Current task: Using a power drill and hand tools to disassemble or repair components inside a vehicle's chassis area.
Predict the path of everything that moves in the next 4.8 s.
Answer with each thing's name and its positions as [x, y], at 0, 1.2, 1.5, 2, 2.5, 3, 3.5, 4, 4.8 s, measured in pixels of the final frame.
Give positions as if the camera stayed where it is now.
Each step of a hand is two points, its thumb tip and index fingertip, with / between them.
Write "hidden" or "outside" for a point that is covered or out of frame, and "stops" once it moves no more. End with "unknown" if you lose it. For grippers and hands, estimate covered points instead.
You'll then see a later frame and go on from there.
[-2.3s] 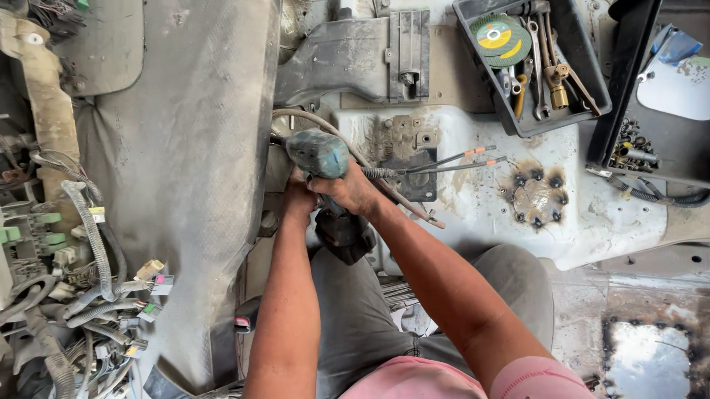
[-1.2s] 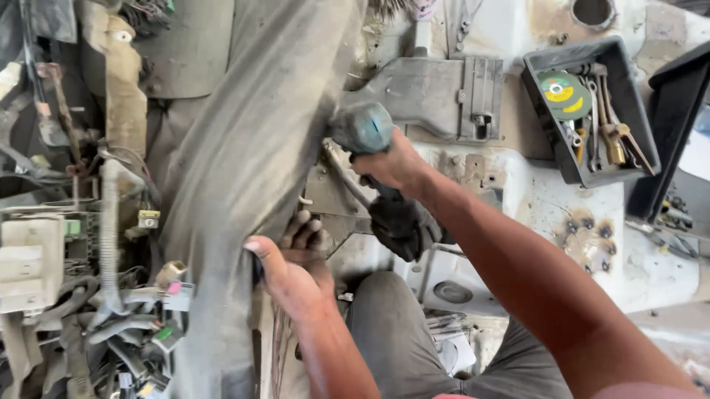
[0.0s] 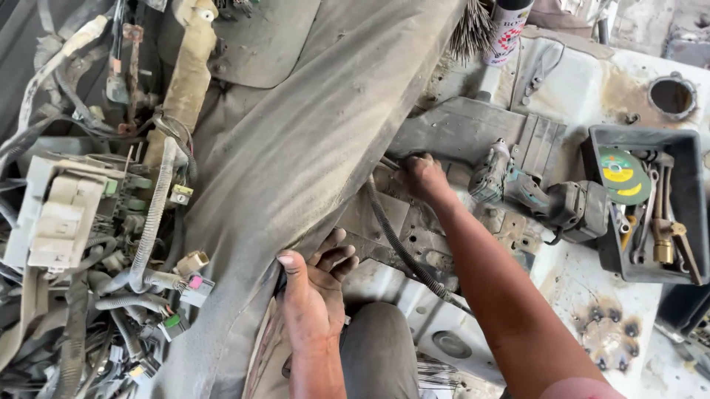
teal cordless impact driver: [535, 197] [535, 197] [535, 197] [535, 197] [535, 197] [535, 197] [525, 208] [579, 182] [434, 209]
large grey floor mat: [294, 155] [283, 175] [280, 173] [289, 170] [300, 160] [291, 161] [294, 166] [299, 161] [301, 173]
left hand: [281, 258]/[313, 224] [278, 259]/[316, 226] [278, 257]/[314, 224] [315, 262]/[322, 223] [342, 188]/[332, 174] [330, 187]/[323, 171] [331, 192]/[327, 171] [335, 191]/[334, 170] [343, 193]/[343, 172]
right hand: [401, 168]/[408, 157] [386, 199]/[388, 201] [383, 181]/[387, 185] [358, 166]/[355, 155] [357, 177]/[361, 160] [359, 182]/[365, 167] [492, 206]/[506, 187] [540, 175]/[558, 158] [422, 199]/[435, 204]

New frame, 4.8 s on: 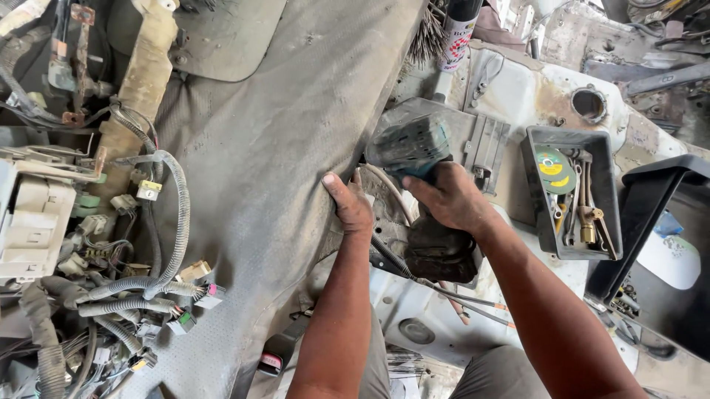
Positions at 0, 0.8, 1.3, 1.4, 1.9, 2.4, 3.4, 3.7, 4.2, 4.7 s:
teal cordless impact driver: [427, 188] [417, 187] [419, 188] [418, 188] [406, 190] [406, 194] [404, 190] [403, 209] [474, 252] [586, 354]
large grey floor mat: [277, 161] [276, 163] [279, 160] [285, 154] [293, 156] [294, 156] [293, 157] [286, 157] [281, 156] [264, 146]
left hand: [326, 180]/[320, 159] [324, 153]/[316, 149] [329, 160]/[325, 153] [332, 162]/[312, 159] [334, 156]/[305, 157] [335, 157]/[319, 151] [335, 160]/[323, 151] [326, 168]/[329, 161] [314, 177]/[336, 159] [331, 194]/[318, 182]
right hand: [408, 182]/[418, 186] [398, 188]/[412, 181] [390, 183]/[389, 171] [388, 181]/[396, 133] [382, 182]/[387, 137] [377, 184]/[380, 141] [378, 184]/[380, 138] [382, 199]/[384, 149] [475, 246]/[474, 210] [566, 345]/[595, 308]

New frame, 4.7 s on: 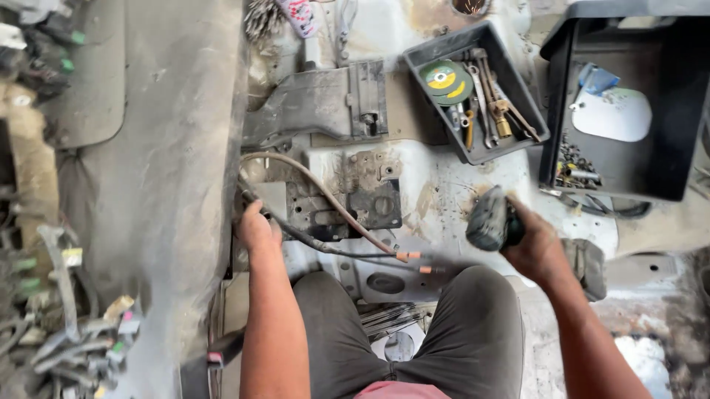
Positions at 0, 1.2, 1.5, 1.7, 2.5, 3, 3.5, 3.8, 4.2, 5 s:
teal cordless impact driver: [532, 238] [542, 270] stops
large grey floor mat: [172, 183] [171, 309] stops
metal bracket plate with hose: [322, 207] [322, 207] [322, 207] [322, 207] [322, 207] [322, 207] [322, 207] [322, 207] [322, 207] [322, 233]
socket with extension bar: hidden [435, 369] [426, 387] [443, 380] [605, 266] [588, 190] [631, 172] stops
left hand: [254, 195]/[244, 190] outside/[419, 361] outside/[416, 379] outside/[432, 374] [288, 344]/[294, 335] [278, 348]/[281, 338] [243, 295]/[255, 288] [212, 282]/[234, 265] [220, 272]/[227, 260] [204, 271]/[211, 258]
right hand: [494, 239]/[508, 194] [481, 317]/[475, 318] [678, 252]/[679, 238] [527, 327]/[512, 319] [609, 263]/[602, 253] [627, 180]/[612, 176] [600, 260]/[606, 252] [585, 330]/[589, 317] [545, 337]/[548, 323] [413, 227]/[416, 218]

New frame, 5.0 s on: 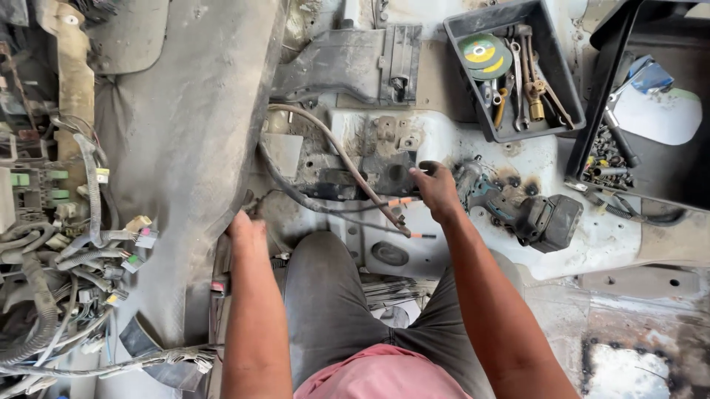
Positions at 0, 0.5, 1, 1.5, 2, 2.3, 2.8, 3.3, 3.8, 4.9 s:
metal bracket plate with hose: [327, 175] [346, 187] [427, 215] [423, 218] [417, 208] [397, 204] [409, 210] [387, 146] [395, 196] [414, 213]
left hand: [218, 190]/[225, 183] [239, 231]/[251, 220] [314, 248]/[330, 240] [326, 253]/[330, 245] [323, 268]/[326, 254] [328, 266]/[324, 252] [365, 257]/[361, 247] [310, 224]/[283, 208] [288, 208]/[311, 188] [361, 247]/[334, 212]
right hand: [409, 168]/[415, 165] [440, 196]/[434, 175] [549, 249]/[541, 227] [540, 246]/[531, 224] [541, 235]/[530, 208] [475, 271]/[482, 249] [395, 231]/[396, 227] [391, 163]/[407, 161] [396, 210]/[397, 204] [422, 186]/[417, 158]

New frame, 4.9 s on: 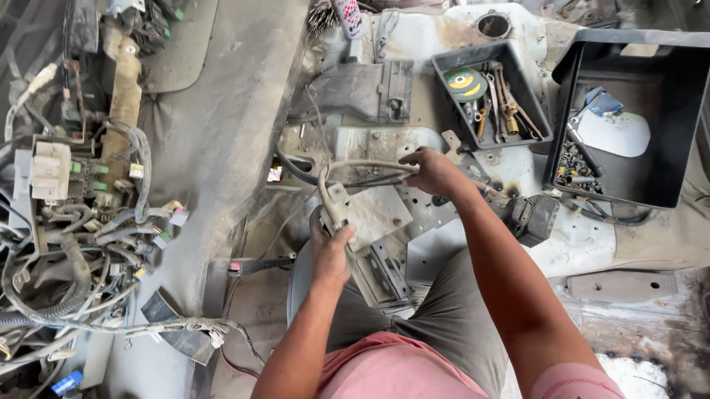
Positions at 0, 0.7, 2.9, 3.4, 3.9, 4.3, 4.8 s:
metal bracket plate with hose: [399, 211] [333, 256] [193, 263] [200, 268] [197, 294] [235, 296] [458, 205]
left hand: [351, 229]/[329, 202] [274, 296]/[232, 239] unknown
right hand: [405, 184]/[401, 162] [441, 183]/[455, 169] [237, 110]/[242, 98] [221, 96]/[226, 101] [246, 42]/[234, 34] [341, 74]/[338, 47] [582, 139]/[609, 104]

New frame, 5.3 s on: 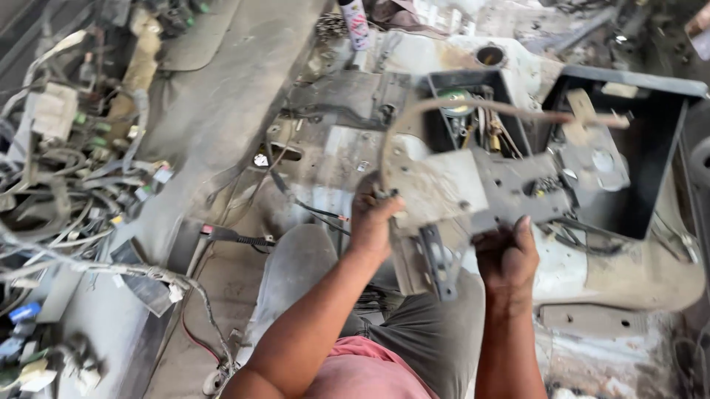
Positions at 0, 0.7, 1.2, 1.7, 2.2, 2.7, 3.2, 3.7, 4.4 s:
metal bracket plate with hose: [488, 194] [578, 232] [629, 311] [612, 209] [605, 212] [569, 210] stops
black-handled screwdriver: hidden hidden hidden hidden hidden hidden [497, 146] [406, 143] [384, 175]
left hand: [400, 203]/[391, 174] [251, 163]/[258, 124] [263, 185]/[269, 145] [241, 187]/[243, 154] [270, 190]/[272, 149] [271, 185]/[277, 140] [266, 170]/[274, 140] [282, 171]/[270, 121] [282, 174]/[274, 124]
right hand: [529, 221]/[508, 218] [603, 252]/[599, 246] [642, 316]/[640, 302] [615, 218]/[619, 207] [609, 221]/[619, 231] [461, 161]/[476, 161] [504, 147]/[521, 145] [395, 150]/[405, 147] [386, 180]/[384, 188]

